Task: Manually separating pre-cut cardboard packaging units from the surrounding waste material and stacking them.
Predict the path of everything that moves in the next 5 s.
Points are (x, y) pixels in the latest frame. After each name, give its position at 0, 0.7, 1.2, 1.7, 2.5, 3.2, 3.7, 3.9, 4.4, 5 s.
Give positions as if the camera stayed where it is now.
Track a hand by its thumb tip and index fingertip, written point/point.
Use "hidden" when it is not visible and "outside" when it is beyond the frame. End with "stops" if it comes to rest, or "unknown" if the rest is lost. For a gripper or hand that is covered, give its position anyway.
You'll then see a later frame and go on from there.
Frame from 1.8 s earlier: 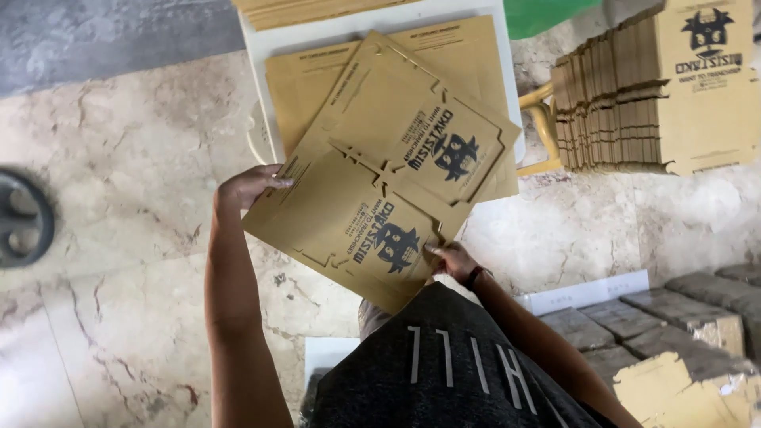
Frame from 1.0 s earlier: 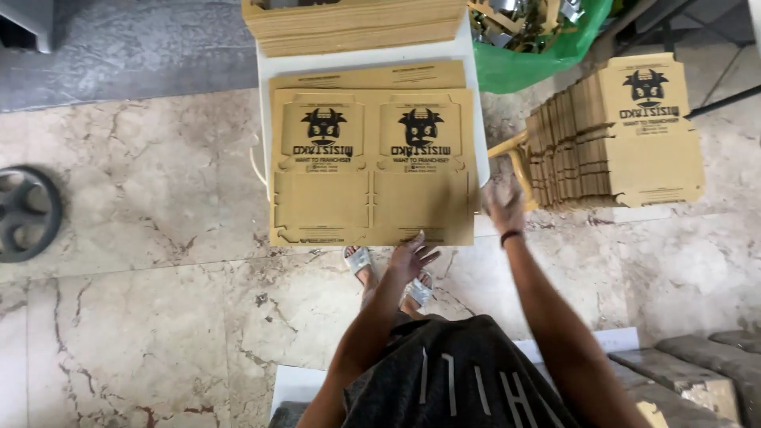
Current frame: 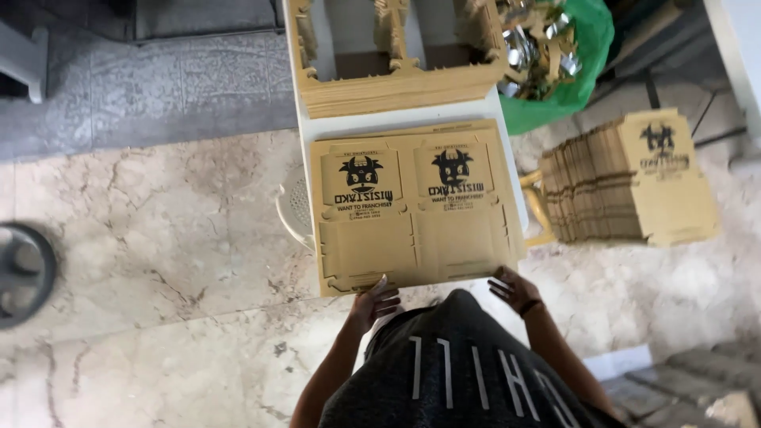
die-cut printed cardboard sheet: (411, 214) (408, 211) (414, 209) (417, 207) (411, 209) (418, 205) (416, 209) (419, 203) (422, 202) (417, 214)
left hand: (386, 277)/(388, 282) (421, 287)/(411, 281) (507, 251)/(485, 206) (491, 252)/(487, 210) (488, 253)/(491, 218) (478, 256)/(491, 223) (456, 257)/(478, 253) (468, 267)/(485, 244) (449, 247)/(488, 254) (447, 254)/(481, 244)
right hand: (502, 267)/(500, 271) (506, 266)/(503, 268) (500, 269)/(503, 279) (509, 259)/(507, 262) (515, 261)/(515, 268) (505, 271)/(518, 282) (489, 267)/(473, 286) (467, 267)/(459, 283) (470, 258)/(461, 274) (436, 279)/(442, 292)

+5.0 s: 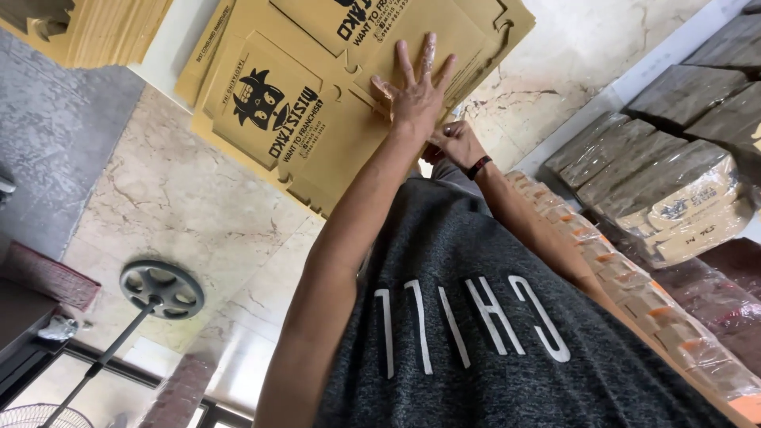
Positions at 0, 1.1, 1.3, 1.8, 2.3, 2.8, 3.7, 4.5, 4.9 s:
die-cut printed cardboard sheet: (353, 77) (353, 77) (359, 67) (351, 59) (352, 64) (352, 57) (353, 52) (330, 58) (322, 53)
printed cardboard box blank: (398, 30) (390, 23) (394, 12) (395, 2) outside outside outside outside outside
left hand: (420, 103)/(455, 55) (411, 95)/(453, 49) (418, 106)/(453, 45) (402, 85)/(451, 45) (477, 53)/(458, 28) (504, 34)/(491, 42) (509, 51)/(498, 63) (477, 90)/(468, 86) (512, 58)/(499, 48)
right hand: (427, 133)/(441, 147) (428, 112)/(426, 124) (429, 111)/(442, 132) (423, 115)/(446, 139) outside outside outside outside/(507, 4) outside

